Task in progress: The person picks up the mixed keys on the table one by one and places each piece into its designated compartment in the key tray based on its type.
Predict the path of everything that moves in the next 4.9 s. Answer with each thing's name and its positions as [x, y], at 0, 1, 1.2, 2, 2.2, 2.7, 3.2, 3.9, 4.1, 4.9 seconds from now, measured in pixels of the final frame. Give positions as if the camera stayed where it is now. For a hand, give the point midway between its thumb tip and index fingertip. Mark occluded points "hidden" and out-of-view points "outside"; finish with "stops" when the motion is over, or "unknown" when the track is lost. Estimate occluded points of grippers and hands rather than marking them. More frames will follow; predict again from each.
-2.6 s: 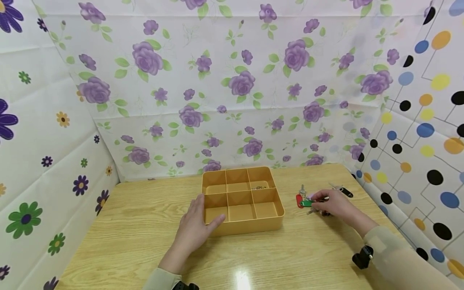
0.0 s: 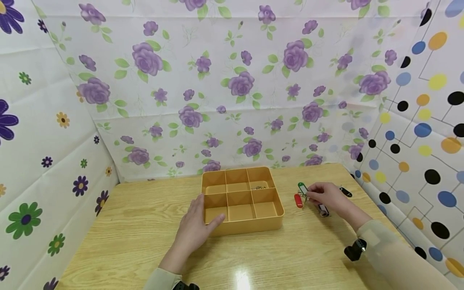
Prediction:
key with green tag: [303, 189] [301, 181] [300, 179] [288, 171] [284, 171] [272, 169] [261, 168] [250, 169] [248, 169] [244, 170]
right hand: [301, 192] [298, 185] [297, 182] [285, 175] [281, 174] [269, 173] [259, 172] [248, 172] [246, 173] [243, 173]

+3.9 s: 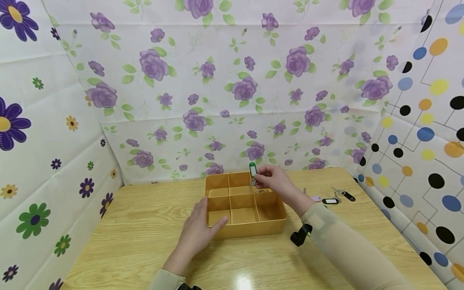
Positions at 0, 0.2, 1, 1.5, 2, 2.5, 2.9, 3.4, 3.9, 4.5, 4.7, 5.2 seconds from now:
key with green tag: [253, 172] [251, 172] [247, 173] [239, 189] stops
right hand: [252, 175] [249, 176] [246, 175] [248, 175] [254, 175] [262, 173] [271, 172] [282, 172] [291, 176] [299, 181] [300, 184] [298, 189]

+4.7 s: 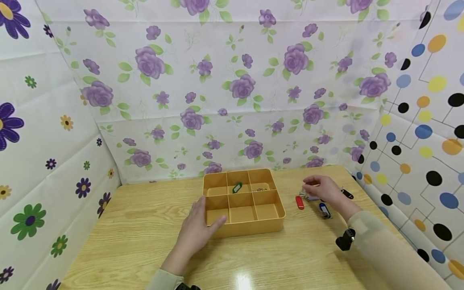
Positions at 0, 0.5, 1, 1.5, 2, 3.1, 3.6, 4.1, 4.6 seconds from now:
key with red tag: [299, 202] [299, 202] [299, 201] [299, 202] [298, 201] [296, 201] [295, 200] [295, 199] [288, 194]
right hand: [298, 182] [297, 188] [296, 192] [296, 195] [295, 196] [291, 195] [291, 195] [290, 193] [289, 189]

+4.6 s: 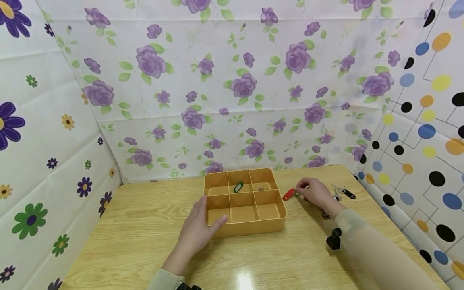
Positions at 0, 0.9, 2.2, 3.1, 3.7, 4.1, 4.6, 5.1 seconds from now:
key with red tag: [289, 194] [293, 183] [287, 179] [275, 171] [262, 171] [250, 173] [239, 175] [232, 178]
right hand: [291, 188] [294, 178] [289, 174] [279, 172] [266, 172] [255, 173] [244, 175] [236, 178]

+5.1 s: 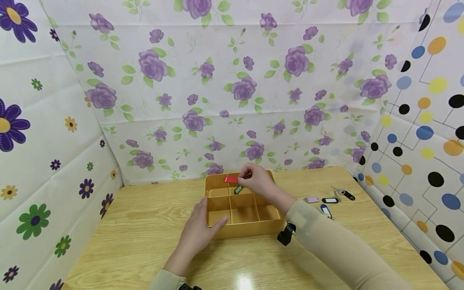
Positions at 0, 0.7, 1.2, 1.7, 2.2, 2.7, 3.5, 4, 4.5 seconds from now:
key with red tag: [232, 180] [223, 185] [213, 196] stops
right hand: [237, 179] [228, 184] [221, 180] [226, 179] [235, 178] [249, 178] [273, 182] [284, 186] [288, 190]

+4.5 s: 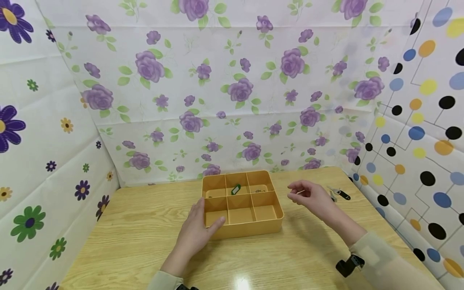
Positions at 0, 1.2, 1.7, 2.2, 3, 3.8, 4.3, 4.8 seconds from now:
right hand: [284, 190] [305, 197] [313, 201] [318, 209] [319, 211] stops

